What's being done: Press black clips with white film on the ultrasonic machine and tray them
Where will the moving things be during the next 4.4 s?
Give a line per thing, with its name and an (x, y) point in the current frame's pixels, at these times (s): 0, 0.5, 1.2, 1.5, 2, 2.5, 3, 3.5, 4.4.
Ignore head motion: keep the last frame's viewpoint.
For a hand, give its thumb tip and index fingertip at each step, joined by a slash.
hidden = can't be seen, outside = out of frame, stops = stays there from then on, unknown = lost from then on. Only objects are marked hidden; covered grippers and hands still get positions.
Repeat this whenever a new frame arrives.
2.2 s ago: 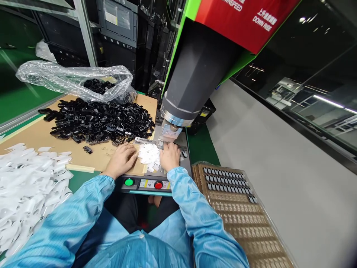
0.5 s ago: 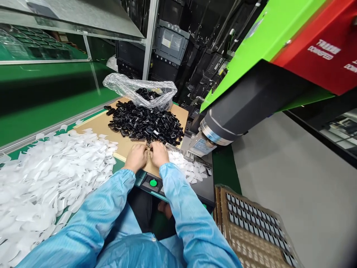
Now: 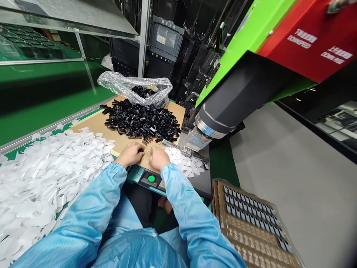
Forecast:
black plastic clip: (140, 150) (142, 151) (150, 151) (179, 149) (186, 151) stops
black plastic clip: (148, 148) (150, 153) (161, 157) (192, 156) stops
left hand: (143, 152)/(144, 149) (144, 153)/(145, 149) (150, 153)/(151, 150) (177, 151)/(178, 148) (182, 155)/(185, 151) (167, 158)/(165, 147) (152, 176)/(156, 158) (166, 174)/(163, 154) (179, 162)/(175, 145)
right hand: (151, 156)/(151, 152) (151, 156)/(151, 153) (163, 159)/(161, 155) (191, 159)/(191, 154) (189, 158)/(189, 152) (206, 184)/(208, 174) (203, 199)/(209, 187) (194, 183)/(207, 172) (191, 164)/(198, 155)

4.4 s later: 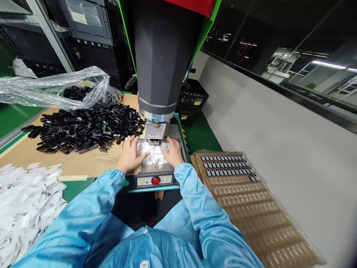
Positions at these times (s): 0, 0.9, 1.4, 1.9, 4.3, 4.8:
black plastic clip: (152, 141) (148, 150) (153, 168) (148, 169) hidden hidden
black plastic clip: (157, 142) (164, 150) (159, 168) (161, 169) hidden hidden
left hand: (148, 152)/(138, 137) (151, 155)/(149, 148) (154, 176)/(152, 167) (145, 169)/(148, 164) unknown
right hand: (162, 149)/(166, 137) (162, 151)/(162, 144) (156, 173)/(158, 164) (163, 169)/(161, 161) (251, 184)/(252, 181) (245, 183)/(246, 180)

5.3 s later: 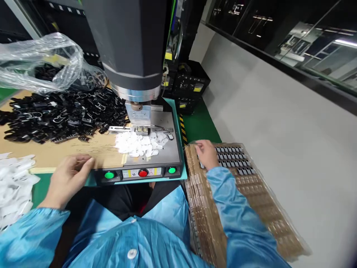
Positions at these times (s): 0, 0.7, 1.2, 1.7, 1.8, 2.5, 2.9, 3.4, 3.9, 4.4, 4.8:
white film piece: hidden hidden hidden hidden hidden (147, 135) (145, 133) (132, 129) (142, 129) hidden hidden
white film piece: hidden hidden (146, 139) (149, 133) (147, 133) (150, 134) (150, 134) (151, 129) (147, 129) hidden hidden
left hand: (97, 159)/(94, 158) (141, 145)/(142, 142) (141, 145)/(141, 140) (143, 140)/(143, 132) (144, 139)/(146, 129) (149, 138)/(149, 133) (145, 134)/(144, 130) (129, 132)/(131, 132) (140, 136)/(147, 132) (116, 136)/(119, 130) (90, 140)/(89, 133)
right hand: (198, 147)/(196, 144) (145, 141)/(148, 137) (145, 141)/(146, 140) (150, 135)/(153, 136) (147, 136)/(152, 137) (147, 134)/(153, 136) (147, 131)/(152, 133) (153, 131)/(150, 128) (146, 136)/(144, 127) (143, 137)/(141, 129) (100, 134)/(95, 129)

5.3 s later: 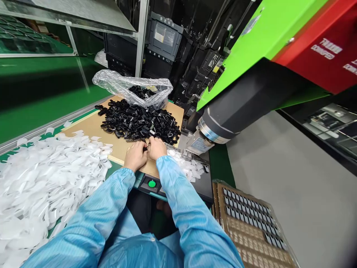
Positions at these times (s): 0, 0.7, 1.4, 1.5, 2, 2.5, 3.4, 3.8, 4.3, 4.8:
black plastic clip: (145, 148) (157, 162) (198, 159) (198, 159) (202, 162) (202, 162) (202, 162) (202, 162) (202, 162) (200, 160)
black plastic clip: (149, 144) (217, 194) (205, 162) (205, 162) (206, 164) (206, 164) (206, 164) (206, 164) (206, 164) (212, 165)
left hand: (146, 151)/(147, 148) (147, 158)/(147, 155) (187, 156)/(186, 155) (186, 157)/(186, 154) (180, 159)/(178, 150) (152, 181)/(155, 162) (179, 177)/(172, 156) (179, 166)/(175, 151) (183, 158)/(183, 150) (185, 158)/(184, 152)
right hand: (151, 146)/(149, 141) (207, 192)/(205, 188) (193, 159)/(191, 156) (191, 160)/(191, 156) (202, 172)/(201, 163) (205, 205)/(208, 192) (184, 176)/(194, 164) (187, 177)/(196, 165) (189, 161)/(196, 154) (193, 160)/(193, 155)

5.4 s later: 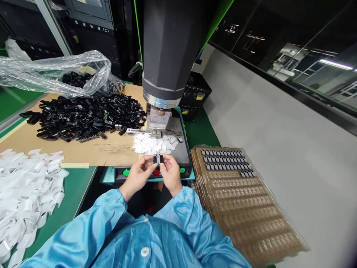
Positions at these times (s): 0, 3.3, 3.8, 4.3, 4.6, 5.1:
black plastic clip: (156, 159) hidden (238, 173) stops
black plastic clip: (161, 159) hidden (235, 173) stops
right hand: (159, 163)/(160, 155) (236, 178)/(237, 173) (199, 155)/(197, 152) (154, 154)/(154, 149) (155, 152)/(155, 150) (158, 154)/(158, 154)

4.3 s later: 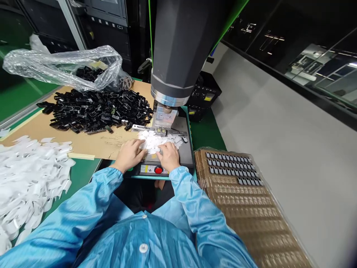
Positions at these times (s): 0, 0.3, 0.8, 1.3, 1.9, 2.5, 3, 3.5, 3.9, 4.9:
white film piece: hidden hidden hidden hidden hidden hidden hidden (167, 151) (173, 139) hidden
left hand: (146, 150)/(145, 142) (146, 148)/(146, 144) (140, 151)/(140, 148) (147, 150)/(149, 148) (148, 142)/(139, 140) (139, 141)/(135, 138) (143, 150)/(142, 146) (156, 155)/(157, 155) (151, 142)/(156, 138) (160, 135)/(162, 131)
right hand: (157, 152)/(158, 147) (159, 150)/(159, 149) (162, 152)/(161, 152) (158, 155)/(157, 156) (159, 155)/(157, 156) (159, 155)/(157, 156) (161, 154)/(159, 154) (169, 150)/(168, 150) (174, 140)/(171, 138) (162, 137)/(163, 129)

